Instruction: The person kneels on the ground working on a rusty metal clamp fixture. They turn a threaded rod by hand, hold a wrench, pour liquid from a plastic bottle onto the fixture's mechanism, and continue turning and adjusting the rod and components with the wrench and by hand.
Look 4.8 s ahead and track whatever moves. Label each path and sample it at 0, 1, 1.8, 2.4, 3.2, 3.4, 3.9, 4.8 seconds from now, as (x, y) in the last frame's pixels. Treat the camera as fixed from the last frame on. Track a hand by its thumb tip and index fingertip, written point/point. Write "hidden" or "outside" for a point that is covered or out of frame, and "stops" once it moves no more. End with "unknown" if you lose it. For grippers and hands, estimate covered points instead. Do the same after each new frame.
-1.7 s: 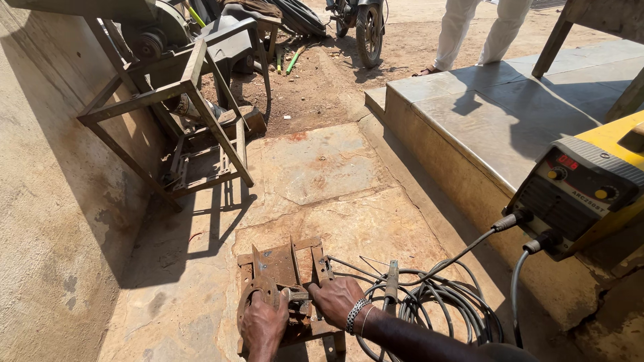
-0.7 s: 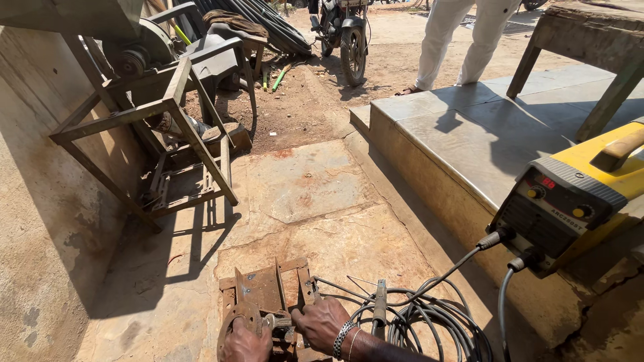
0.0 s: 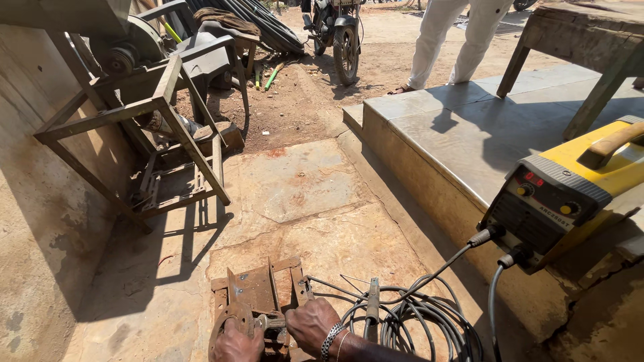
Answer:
steel open-ended wrench: (283, 322) (282, 325) (280, 324) (274, 313) (275, 310) (275, 321) (304, 310) (319, 308)
rusty swivelling clamp bracket with ring flange: (249, 332) (248, 333) (248, 333) (247, 328) (246, 328) (246, 332) (250, 336) (261, 330)
left hand: (257, 328)/(233, 324) (257, 322)/(233, 322) (256, 324)/(239, 339) (252, 322)/(237, 330) (250, 321)/(237, 329) (250, 328)/(235, 332) (245, 320)/(224, 314) (267, 307)/(256, 298)
right hand: (293, 322)/(307, 329) (289, 325)/(301, 323) (286, 322)/(301, 325) (289, 309)/(292, 302) (285, 306)/(292, 301) (285, 319)/(296, 314) (315, 320)/(320, 309) (334, 317)/(333, 309)

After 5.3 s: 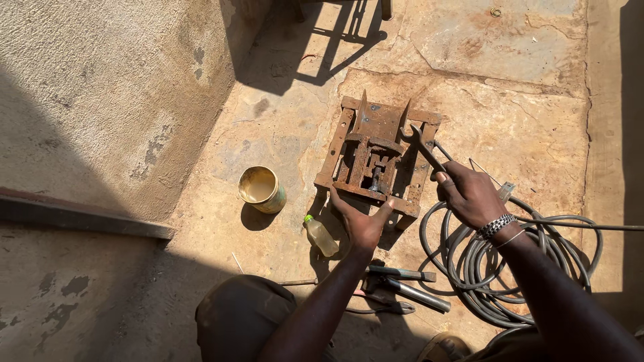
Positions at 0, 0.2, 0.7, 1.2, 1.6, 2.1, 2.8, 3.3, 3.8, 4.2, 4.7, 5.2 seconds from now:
steel open-ended wrench: (433, 161) (416, 129) (404, 121) (401, 123) (398, 121) (421, 168) (413, 152) (411, 169) (400, 166) (441, 140) (432, 145) (404, 164)
left hand: (390, 199)/(336, 189) (348, 192)/(337, 199) (333, 197)/(352, 204) (325, 197)/(346, 203) (325, 196)/(343, 204) (318, 166)/(318, 159) (334, 175)/(333, 166) (334, 171)/(336, 162) (325, 162)/(329, 153) (321, 163)/(325, 153) (325, 160)/(328, 151) (328, 161)/(331, 153)
right hand: (437, 173)/(438, 182) (414, 145)/(413, 149) (399, 130)/(404, 138) (398, 132)/(403, 144) (394, 129)/(399, 140) (439, 179)/(440, 181) (418, 164)/(420, 166) (416, 174)/(424, 185) (417, 156)/(415, 163) (416, 152)/(413, 161) (410, 162)/(410, 166) (405, 174)/(406, 175)

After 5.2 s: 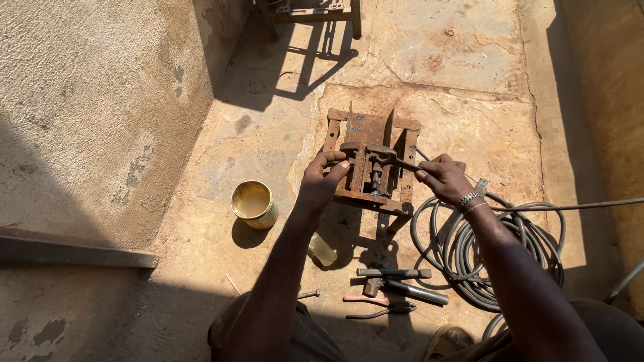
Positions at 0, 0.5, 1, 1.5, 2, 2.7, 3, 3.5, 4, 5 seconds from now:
steel open-ended wrench: (404, 165) (407, 171) (402, 191) (472, 143) (504, 124) (494, 124) (482, 127) (430, 150) (429, 141) (424, 144)
clear plastic bottle with green cap: (321, 249) (321, 249) (321, 249) (324, 247) (312, 221) (381, 157) (384, 155) (376, 157) (365, 156) (367, 155)
left hand: (345, 164)/(344, 157) (344, 162)/(344, 156) (342, 165)/(340, 158) (334, 237)/(300, 236) (322, 235)/(307, 219) (382, 160)/(365, 135) (391, 159)/(377, 131) (384, 160)/(367, 134) (374, 158)/(356, 134) (372, 155)/(356, 133)
right hand: (407, 174)/(407, 175) (408, 175)/(407, 175) (406, 180)/(405, 177) (478, 160)/(481, 175) (507, 139)/(500, 154) (501, 142)/(493, 157) (488, 144)/(483, 161) (446, 157)/(450, 159) (420, 161)/(420, 169) (421, 157)/(416, 164)

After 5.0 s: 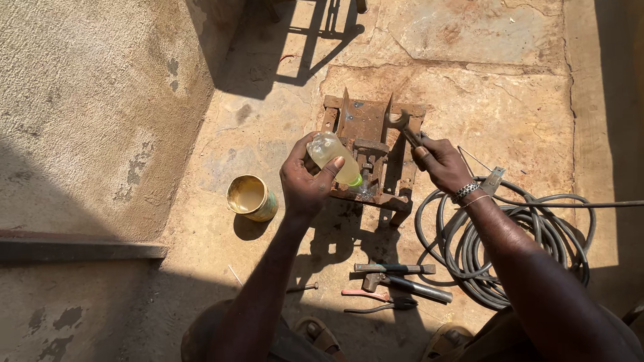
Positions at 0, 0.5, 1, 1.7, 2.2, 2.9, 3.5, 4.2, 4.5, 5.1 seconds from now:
steel open-ended wrench: (413, 139) (393, 161) (408, 146) (435, 223) (364, 236) (419, 211) (392, 223) (386, 230) (387, 235) (470, 256)
clear plastic bottle with green cap: (335, 159) (339, 164) (339, 164) (319, 181) (320, 194) (327, 196) (333, 193) (333, 192) (336, 191) (326, 195)
left hand: (339, 160)/(323, 134) (342, 162)/(328, 138) (341, 163)/(326, 140) (333, 177)/(315, 146) (334, 184)/(312, 150) (340, 188)/(319, 154) (346, 183)/(325, 150) (343, 180)/(323, 150) (347, 182)/(327, 154) (339, 181)/(317, 153)
right hand: (408, 154)/(405, 161) (414, 166)/(411, 165) (403, 169)/(401, 177) (410, 239)/(405, 239) (373, 253)/(379, 249) (406, 234)/(398, 241) (398, 242)/(402, 251) (392, 239)/(391, 246) (385, 245)/(388, 246) (425, 255)/(411, 253)

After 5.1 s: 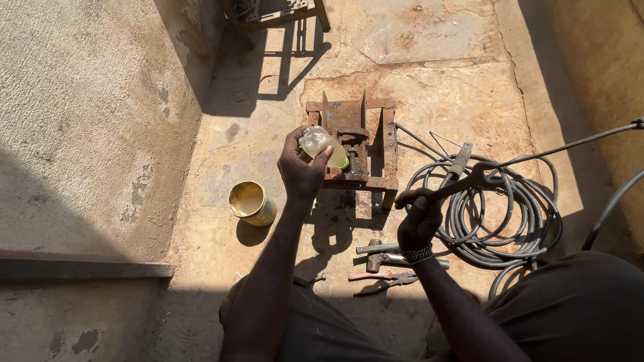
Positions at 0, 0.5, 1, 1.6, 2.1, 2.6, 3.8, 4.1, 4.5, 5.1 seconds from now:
steel open-ended wrench: (448, 190) (367, 206) (407, 168) (379, 198) (387, 189) (419, 165) (403, 172) (368, 208) (375, 203) (457, 180)
clear plastic bottle with green cap: (323, 148) (326, 145) (325, 144) (326, 150) (333, 148) stops
left hand: (331, 147)/(309, 127) (332, 147)/(311, 126) (329, 149)/(308, 128) (330, 152)/(310, 131) (336, 150)/(317, 129) (342, 151)/(324, 128) (336, 151)/(316, 129) (339, 149)/(318, 126) (335, 149)/(314, 126) (342, 150)/(321, 125)
right hand: (412, 198)/(400, 201) (374, 210)/(375, 215) (397, 197)/(389, 204) (383, 207)/(381, 208) (387, 203)/(385, 211) (405, 196)/(399, 201) (394, 204)/(391, 209) (373, 223)/(375, 225) (378, 219)/(380, 215) (418, 202)/(409, 204)

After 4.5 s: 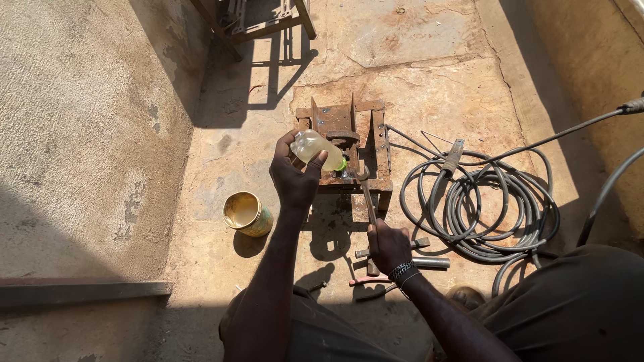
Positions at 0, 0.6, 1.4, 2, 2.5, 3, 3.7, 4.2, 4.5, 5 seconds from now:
steel open-ended wrench: (369, 205) (448, 176) (447, 173) (374, 194) (439, 100) (442, 109) (452, 102) (465, 90) (472, 90) (482, 93)
clear plastic bottle with green cap: (318, 151) (322, 150) (325, 151) (325, 149) (281, 198) (269, 201) (294, 239) (299, 228) (314, 222) (314, 222)
left hand: (324, 153)/(301, 131) (331, 153)/(308, 130) (333, 153)/(314, 129) (337, 153)/(318, 127) (260, 193)/(262, 184) (292, 206)/(274, 191) (313, 227)/(289, 216) (305, 217)/(270, 210) (333, 120)/(328, 118) (348, 131)/(340, 142)
right hand: (373, 221)/(376, 217) (411, 201)/(403, 203) (419, 195)/(406, 200) (374, 218)/(379, 223) (440, 130)/(431, 148) (439, 128)/(426, 146) (448, 124)/(435, 141) (460, 116)/(444, 133) (468, 114)/(453, 130) (478, 110)/(466, 123)

